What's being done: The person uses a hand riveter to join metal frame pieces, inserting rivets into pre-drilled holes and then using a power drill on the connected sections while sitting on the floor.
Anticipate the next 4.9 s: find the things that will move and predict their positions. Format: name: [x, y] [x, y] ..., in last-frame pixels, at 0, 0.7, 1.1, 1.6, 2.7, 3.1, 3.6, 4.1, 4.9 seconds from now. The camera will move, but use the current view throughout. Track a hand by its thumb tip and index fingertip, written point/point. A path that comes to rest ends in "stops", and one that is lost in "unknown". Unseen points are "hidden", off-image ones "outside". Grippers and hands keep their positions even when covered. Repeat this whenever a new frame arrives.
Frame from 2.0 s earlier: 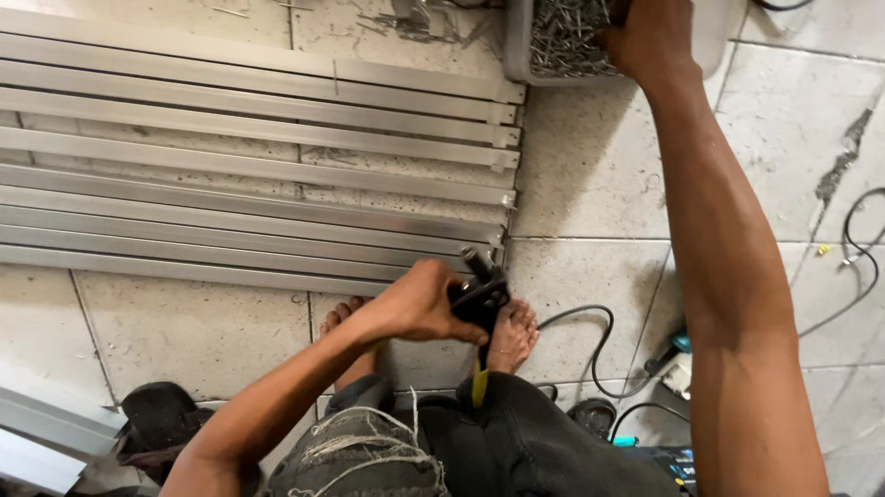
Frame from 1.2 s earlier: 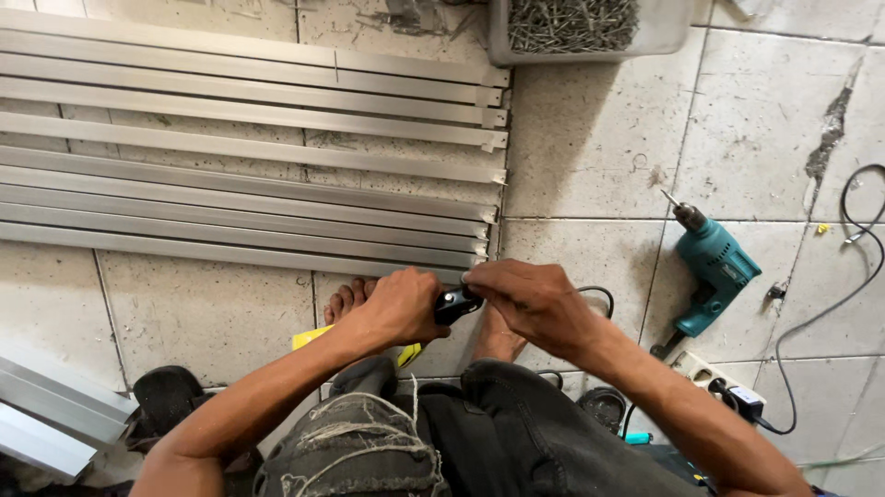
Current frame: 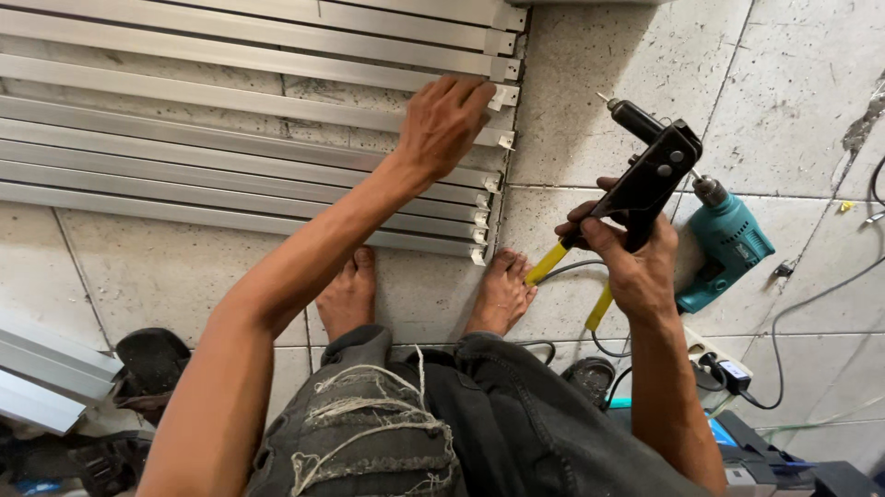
black hand riveter with yellow grips: [636, 196] [578, 173] [565, 172] [563, 163] [565, 157] [561, 152] [567, 172] [572, 179] [564, 178]
long aluminium bar: [263, 61] [294, 61] [293, 64] [289, 69] [301, 77] [324, 71] [300, 80] [300, 85] [279, 83]
small silver rivet: [604, 98] [541, 103] [513, 105] hidden hidden hidden hidden hidden hidden
left hand: [485, 108]/[489, 88] [508, 127]/[512, 112] [496, 109]/[515, 93] [497, 114]/[512, 86] [500, 123]/[513, 83] [546, 109]/[558, 145] [547, 116]/[583, 157] [541, 119]/[573, 152] [535, 130]/[561, 162]
right hand: [585, 223]/[598, 185] [561, 185]/[576, 175] [550, 180]/[567, 170] [551, 173]/[574, 166] [552, 175]/[564, 140] [556, 166]/[570, 88] [568, 224]/[586, 230] [577, 225]/[586, 232] [568, 235]/[580, 235]

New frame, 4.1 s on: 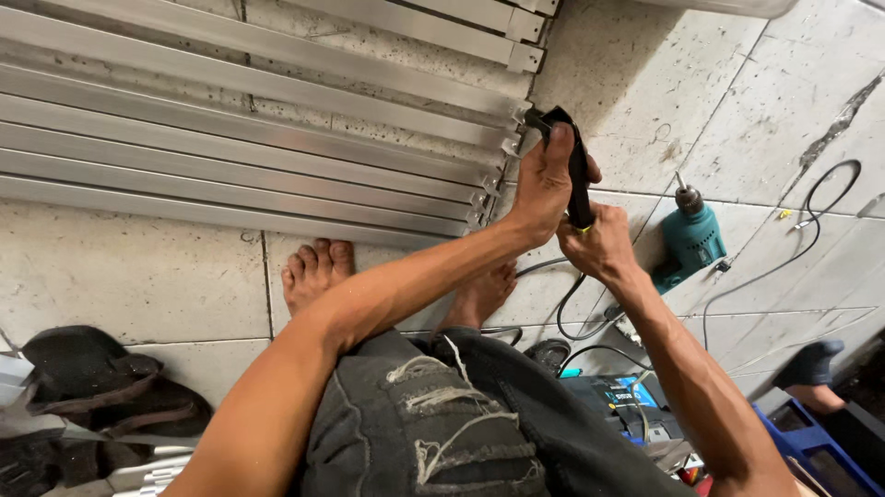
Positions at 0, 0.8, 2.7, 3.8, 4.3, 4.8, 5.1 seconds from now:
black hand riveter with yellow grips: [577, 182] [574, 187] [473, 251] [458, 284] [442, 281] [490, 295] [590, 267]
long aluminium bar: [277, 46] [247, 40] [197, 72] stops
small silver rivet: hidden hidden hidden [526, 331] [501, 329] [467, 257] [514, 198]
left hand: [562, 120]/[588, 159] [550, 128]/[569, 164] [474, 285]/[440, 264] [452, 312]/[431, 290] [430, 305]/[413, 284] [527, 362]/[481, 333] [591, 256]/[573, 217]
right hand: [569, 224]/[577, 232] [575, 251]/[582, 248] [695, 38]/[720, 30] [541, 323]/[527, 315] [510, 318]/[494, 308] [473, 314]/[455, 292] [510, 340]/[503, 309]

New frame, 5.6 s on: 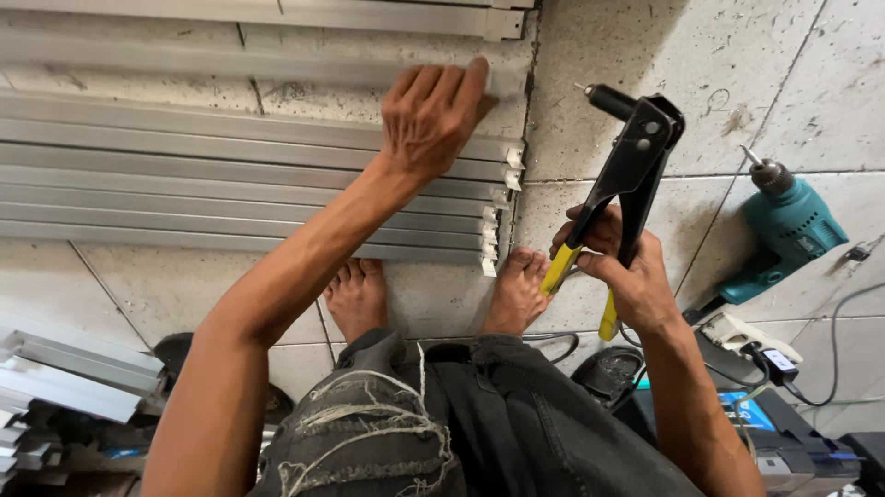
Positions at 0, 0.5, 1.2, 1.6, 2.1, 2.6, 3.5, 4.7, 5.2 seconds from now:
black hand riveter with yellow grips: [622, 186] [595, 177] [582, 176] [593, 152] [584, 146] [598, 164] [588, 168] [572, 219] [484, 287]
long aluminium bar: [263, 64] [280, 69] [282, 73] [281, 64] [276, 67] [268, 67] [271, 79] [209, 113] [209, 113]
small silver rivet: [581, 87] [544, 86] [525, 96] hidden hidden hidden hidden hidden hidden
left hand: [513, 87]/[482, 66] [511, 114]/[510, 109] [524, 102]/[518, 99] [526, 97]/[518, 94] [549, 92]/[595, 125] [550, 96]/[606, 143] [554, 106]/[600, 140] [570, 280]/[551, 238] [484, 323]/[460, 293]
right hand: [582, 263]/[574, 215] [581, 241]/[565, 224] [574, 226]/[562, 220] [589, 199]/[599, 201] [582, 189]/[594, 189] [584, 216]/[598, 216] [583, 228]/[604, 236] [738, 78]/[697, 90] unknown

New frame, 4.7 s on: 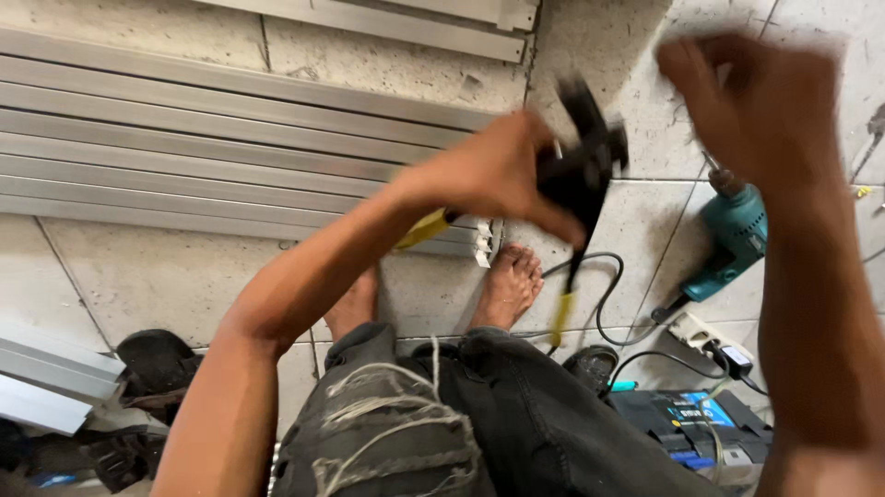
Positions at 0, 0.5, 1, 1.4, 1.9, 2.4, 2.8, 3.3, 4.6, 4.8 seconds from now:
black hand riveter with yellow grips: [574, 186] [482, 268] [465, 269] [452, 275] [450, 285] [621, 228] [605, 181] [587, 127] [562, 105] [565, 103]
long aluminium bar: [346, 18] [346, 18] [346, 18] [346, 18] [346, 18] [346, 18] [346, 18] outside [356, 19] [381, 15]
small metal angle bracket: hidden [468, 85] [468, 85] [468, 85] [468, 85] [468, 85] [481, 98] [506, 65] [500, 66] [506, 51]
small silver rivet: hidden hidden hidden [484, 285] [428, 251] [583, 129] [561, 95] [530, 51] hidden hidden
left hand: [574, 241]/[553, 207] [483, 301]/[458, 276] [465, 301]/[444, 273] [442, 300]/[424, 277] [480, 316]/[437, 295] [471, 97]/[476, 87] [478, 84]/[482, 95] [512, 70]/[501, 64] [510, 82]/[503, 60] [548, 104]/[546, 104]

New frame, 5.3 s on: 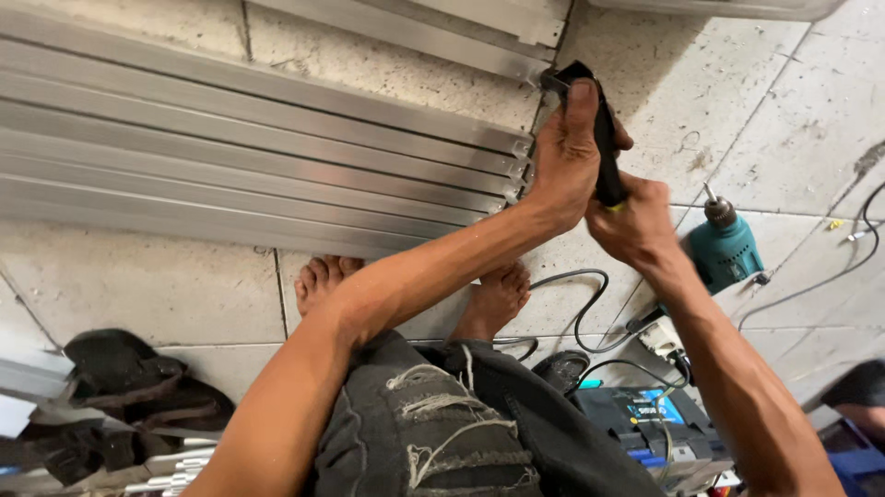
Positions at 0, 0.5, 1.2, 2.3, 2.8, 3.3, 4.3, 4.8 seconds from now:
black hand riveter with yellow grips: [603, 145] [607, 150] [600, 155] [575, 203] [540, 246] [487, 253] [504, 309] [667, 296]
long aluminium bar: [394, 30] [390, 22] [339, 25] [235, 52] [271, 62] stops
small silver rivet: hidden hidden hidden hidden hidden hidden [481, 256] [662, 186]
left hand: [584, 85]/[616, 133] [577, 86]/[615, 130] [574, 91]/[610, 132] [623, 164]/[613, 191] [541, 289]/[509, 250] [492, 290]/[457, 263] [528, 380]/[494, 350] [529, 117]/[532, 111]
right hand: [593, 199]/[609, 216] [585, 210]/[606, 207] [589, 212]/[601, 212] [535, 264]/[552, 278] unknown

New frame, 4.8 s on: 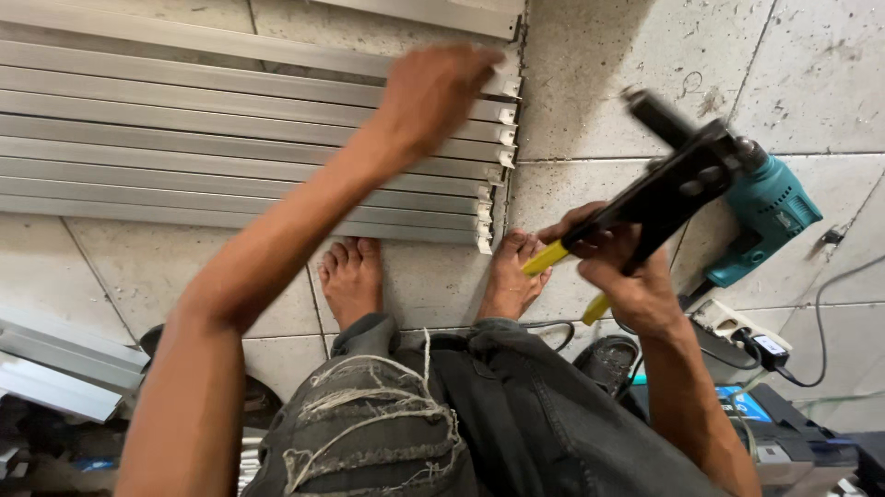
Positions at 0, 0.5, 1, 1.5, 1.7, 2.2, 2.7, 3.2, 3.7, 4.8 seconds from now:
black hand riveter with yellow grips: [650, 207] [610, 172] [580, 93] [574, 90] [571, 85] [570, 81] [572, 90] [584, 91] [573, 85] [577, 120]
long aluminium bar: [429, 12] [429, 12] outside outside outside outside outside outside outside [390, 23]
small metal angle bracket: [491, 42] [502, 33] [514, 23] [503, 18] [499, 17] [502, 16] [493, 16] [483, 15] [485, 17] [486, 48]
small silver rivet: [621, 92] [557, 74] [520, 15] hidden hidden hidden hidden hidden hidden hidden
left hand: [495, 63]/[501, 61] [464, 57]/[461, 71] [508, 27]/[503, 30] [504, 22]/[493, 25] [505, 23]/[494, 23] [508, 24]/[496, 26] [505, 45]/[493, 16] [539, 17]/[553, 73] [535, 14]/[579, 62] [534, 47]/[578, 93]
right hand: [575, 267]/[568, 226] [565, 243]/[559, 199] [571, 134]/[576, 128] [569, 129]/[578, 126] [566, 124]/[581, 122] [564, 120]/[584, 122] [568, 133]/[575, 130] [601, 175]/[612, 180] [573, 160]/[603, 172] [576, 193]/[594, 187]

